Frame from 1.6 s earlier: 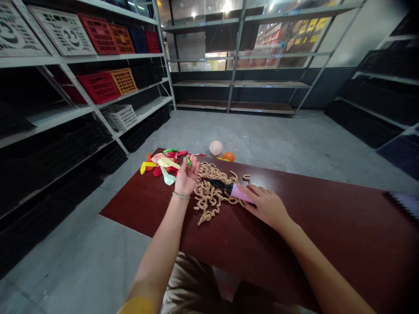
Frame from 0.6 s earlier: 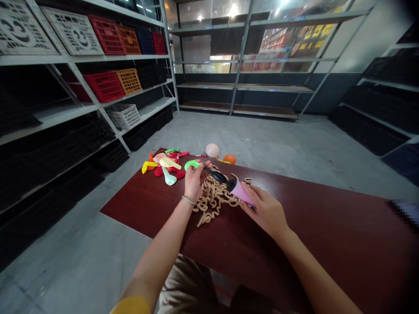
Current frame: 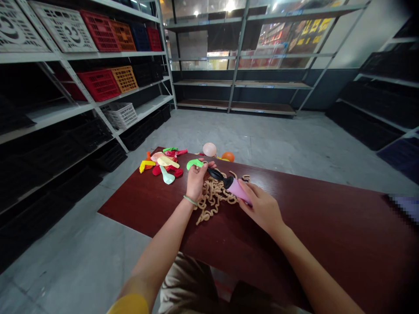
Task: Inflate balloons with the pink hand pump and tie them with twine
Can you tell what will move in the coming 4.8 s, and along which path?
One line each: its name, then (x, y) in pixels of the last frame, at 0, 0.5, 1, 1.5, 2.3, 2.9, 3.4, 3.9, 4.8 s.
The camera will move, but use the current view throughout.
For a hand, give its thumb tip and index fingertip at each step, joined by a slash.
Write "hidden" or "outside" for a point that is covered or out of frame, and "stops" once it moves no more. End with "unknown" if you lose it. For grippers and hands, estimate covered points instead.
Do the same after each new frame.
pink hand pump: (240, 191) (239, 189) (248, 189) (257, 187) (245, 187) (247, 187) (251, 186) (244, 184) (254, 185)
bright green balloon: (194, 163) (202, 164) (211, 156) (202, 115) (176, 118) (202, 121) (216, 125) (170, 108) (213, 129)
left hand: (208, 163)/(203, 161) (215, 168)/(215, 164) (220, 154)/(229, 160) (215, 126)/(221, 138) (200, 126)/(202, 136) (225, 134)/(223, 146) (238, 143)/(236, 155) (201, 124)/(203, 135) (239, 140)/(239, 152)
right hand: (242, 197)/(239, 180) (241, 197)/(239, 179) (241, 193)/(247, 177) (252, 190)/(256, 180) (243, 192)/(248, 182) (243, 192)/(248, 183) (244, 191)/(251, 181) (243, 191)/(247, 183) (247, 189)/(253, 180)

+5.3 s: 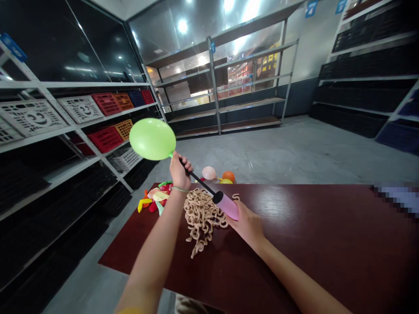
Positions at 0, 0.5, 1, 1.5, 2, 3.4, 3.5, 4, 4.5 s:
pink hand pump: (228, 206) (231, 205) (238, 204) (233, 203) (233, 204) (232, 205) (231, 205) (231, 205) (228, 207)
bright green balloon: (153, 140) (173, 156) (188, 157) (154, 118) (185, 147) (184, 147) (190, 156) (139, 138) (153, 164)
left hand: (177, 151)/(181, 159) (194, 163)/(197, 172) (215, 166)/(218, 176) (185, 141)/(189, 151) (208, 166)/(210, 177) (207, 170)/(211, 177) (209, 175)/(213, 181) (180, 153)/(186, 161) (184, 163)/(190, 171)
right hand: (229, 213)/(232, 203) (234, 212)/(236, 198) (234, 208)/(239, 199) (230, 210)/(235, 199) (231, 211)/(236, 199) (232, 211)/(235, 199) (232, 211)/(235, 199) (231, 211)/(234, 199) (229, 213)/(232, 202)

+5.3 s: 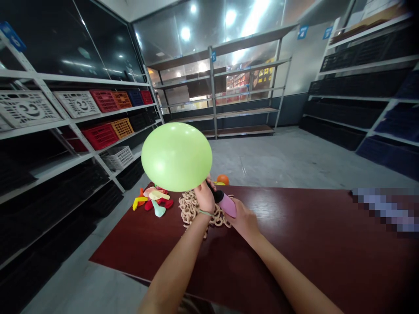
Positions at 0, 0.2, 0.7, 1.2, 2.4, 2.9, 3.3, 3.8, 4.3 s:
bright green balloon: (177, 157) (153, 154) (185, 150) (137, 156) (183, 153) (146, 163) (166, 172) (191, 170) (208, 178)
left hand: (205, 173)/(206, 180) (194, 163)/(196, 169) (207, 173)/(210, 178) (183, 161)/(187, 166) (198, 176)/(203, 182) (171, 181)/(177, 187) (185, 195)/(185, 203) (193, 197)/(193, 204) (197, 200)/(197, 202)
right hand: (227, 210)/(230, 198) (226, 211)/(229, 199) (228, 209)/(232, 199) (227, 210)/(229, 200) (227, 210)/(231, 198) (236, 208)/(237, 195) (232, 213)/(230, 198) (227, 205)/(223, 190) (201, 197)/(188, 190)

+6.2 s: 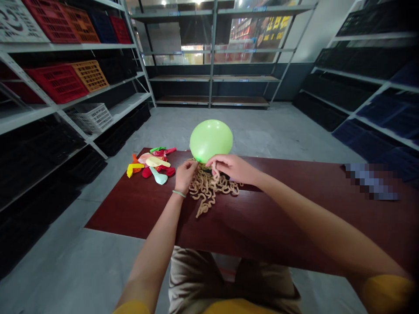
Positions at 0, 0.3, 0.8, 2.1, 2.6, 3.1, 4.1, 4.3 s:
bright green balloon: (211, 141) (211, 145) (210, 148) (183, 125) (175, 134) (188, 133) (200, 141) (199, 143)
short piece of twine: (215, 171) (216, 159) (186, 141) (187, 157) (187, 159) (191, 160) (198, 155) (197, 153)
left hand: (198, 162)/(198, 168) (198, 162)/(199, 166) (200, 164)/(201, 166) (179, 157)/(182, 162) (180, 157)/(183, 161) (187, 158)/(189, 162) (197, 160)/(200, 154) (197, 158)/(199, 159)
right hand: (216, 165)/(205, 168) (214, 153)/(210, 159) (188, 134)/(186, 134) (196, 159)/(196, 158) (190, 151)/(192, 152) unknown

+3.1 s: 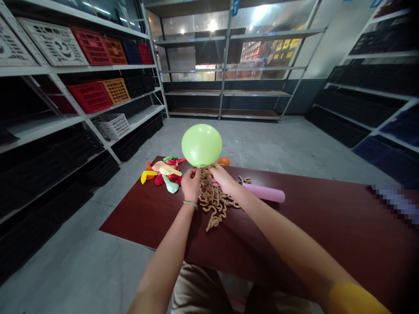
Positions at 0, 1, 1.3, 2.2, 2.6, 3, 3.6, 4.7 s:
bright green balloon: (202, 145) (213, 153) (213, 154) (223, 157) (226, 158) (226, 158) (213, 151) (218, 155)
short piece of twine: (203, 170) (211, 166) (210, 164) (214, 168) (204, 172) (204, 173) (210, 172) (213, 181)
left hand: (200, 169)/(201, 173) (210, 171)/(212, 165) (209, 169)/(211, 170) (214, 175)/(214, 179) (211, 174)/(214, 178) (211, 174)/(215, 176) (216, 171)/(218, 176) (220, 181)/(219, 181)

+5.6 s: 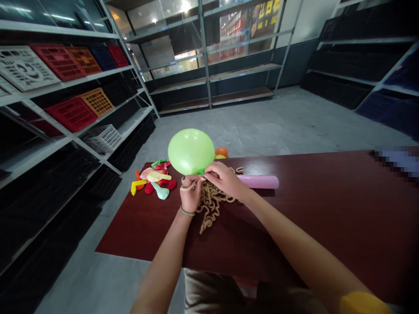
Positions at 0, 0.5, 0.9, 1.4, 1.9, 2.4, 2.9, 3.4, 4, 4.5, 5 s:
bright green balloon: (191, 152) (190, 150) (207, 152) (201, 152) (201, 152) (207, 152) (192, 148) (209, 126) (225, 148) (225, 148) hidden
short piece of twine: (196, 181) (196, 185) (200, 181) (198, 178) (199, 179) (198, 178) (190, 174) (212, 150) hidden hidden hidden
left hand: (201, 178)/(199, 179) (202, 182)/(200, 182) (201, 180)/(201, 177) (197, 176)/(198, 176) (199, 178)/(200, 178) (197, 176)/(198, 176) (195, 170)/(194, 172) (220, 150)/(217, 142) (202, 170)/(203, 167) (166, 198)/(162, 191) (153, 195)/(157, 195)
right hand: (206, 174)/(206, 176) (206, 179)/(205, 183) (213, 175)/(212, 179) (209, 175)/(209, 172) (210, 176)/(212, 178) (212, 176)/(213, 179) (231, 173)/(228, 173) (240, 183)/(234, 181) (236, 190)/(231, 188) (189, 201)/(185, 201) (184, 197)/(179, 197)

